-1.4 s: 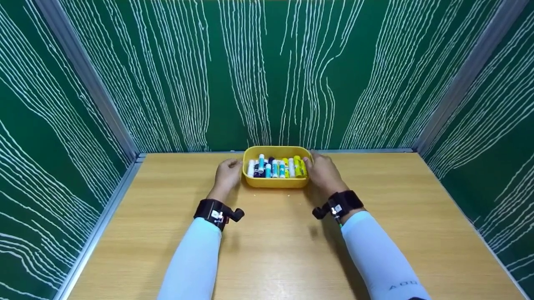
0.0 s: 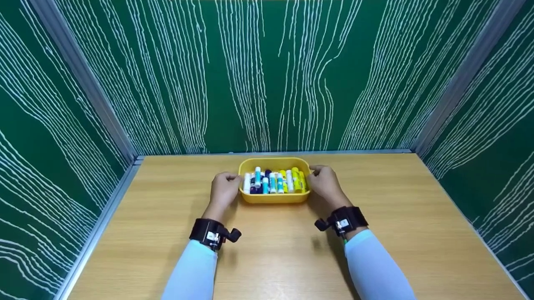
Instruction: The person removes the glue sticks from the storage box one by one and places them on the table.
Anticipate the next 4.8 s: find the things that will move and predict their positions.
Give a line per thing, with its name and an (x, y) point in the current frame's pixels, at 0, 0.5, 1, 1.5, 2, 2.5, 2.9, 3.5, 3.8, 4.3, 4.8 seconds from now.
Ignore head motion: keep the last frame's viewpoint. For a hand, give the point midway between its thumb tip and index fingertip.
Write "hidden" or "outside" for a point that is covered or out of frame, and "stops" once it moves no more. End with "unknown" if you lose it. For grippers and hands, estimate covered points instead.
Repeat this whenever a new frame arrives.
yellow plastic storage box: (275, 180) (275, 188) (278, 196) stops
teal and white glue stick: (279, 183) (279, 183) (279, 183) (279, 183) (279, 183) (279, 183) (279, 183) (279, 183) (279, 183) (280, 208) (280, 206)
right hand: (321, 170) (321, 173) (321, 177) (322, 182) (323, 183) (322, 183) (321, 179) (295, 187) (293, 191) (290, 196) (290, 196)

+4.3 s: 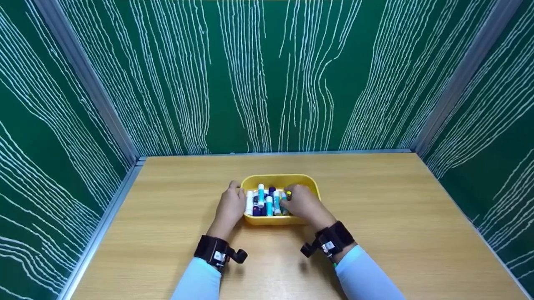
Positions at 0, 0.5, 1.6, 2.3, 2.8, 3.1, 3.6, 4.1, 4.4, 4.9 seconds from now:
teal and white glue stick: (284, 202) (284, 200) (285, 200) (296, 190) (305, 186) (309, 183) (318, 182) (324, 185) (324, 191) (322, 199)
right hand: (292, 195) (291, 195) (292, 192) (304, 182) (314, 176) (318, 174) (327, 172) (333, 176) (332, 181) (329, 191)

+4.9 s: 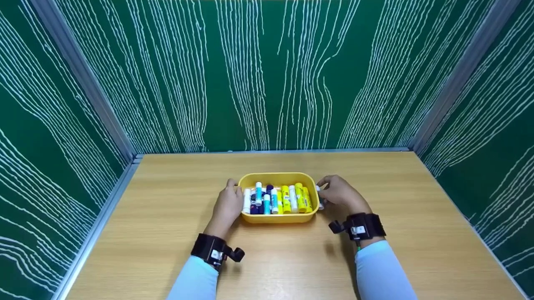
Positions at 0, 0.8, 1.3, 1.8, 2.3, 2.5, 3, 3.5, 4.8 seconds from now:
right hand: (327, 189) (327, 195) (324, 193) (328, 184) (320, 175) (313, 177) (291, 188) (284, 188) (282, 194)

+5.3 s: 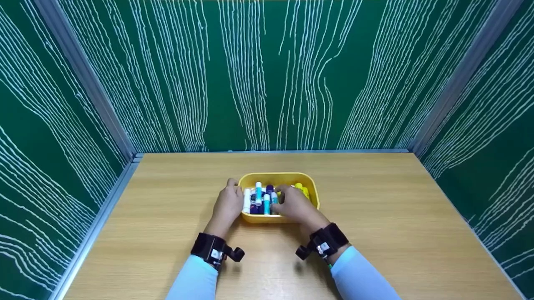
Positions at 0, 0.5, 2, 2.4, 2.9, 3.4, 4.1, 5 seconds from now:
teal and white glue stick: (275, 201) (275, 202) (277, 198) (278, 195) (287, 188) (295, 183) (310, 177) (326, 188)
right hand: (282, 198) (282, 201) (286, 191) (288, 188) (296, 180) (305, 175) (321, 170) (335, 180)

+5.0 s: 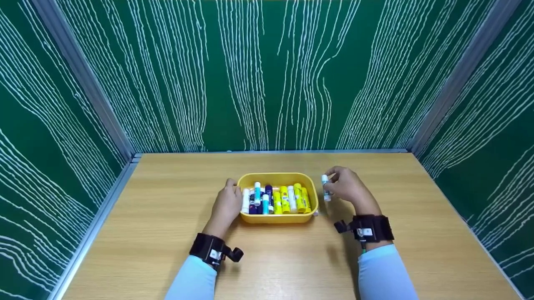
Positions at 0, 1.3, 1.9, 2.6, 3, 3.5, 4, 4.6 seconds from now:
teal and white glue stick: (325, 187) (320, 201) stops
right hand: (334, 180) (328, 195) (327, 195) (329, 190) (330, 180) (307, 178) (285, 188) (276, 195)

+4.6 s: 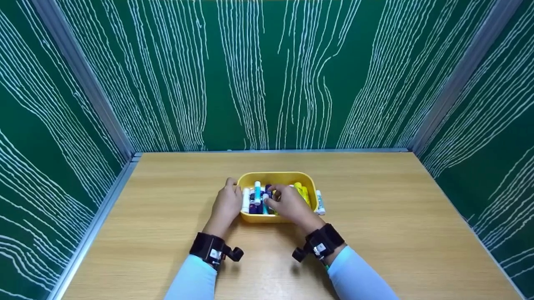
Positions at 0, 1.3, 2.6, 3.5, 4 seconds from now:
teal and white glue stick: (265, 204) (265, 203) (267, 201) (274, 194) (282, 188)
right hand: (276, 194) (275, 200) (276, 198) (283, 188) (292, 180)

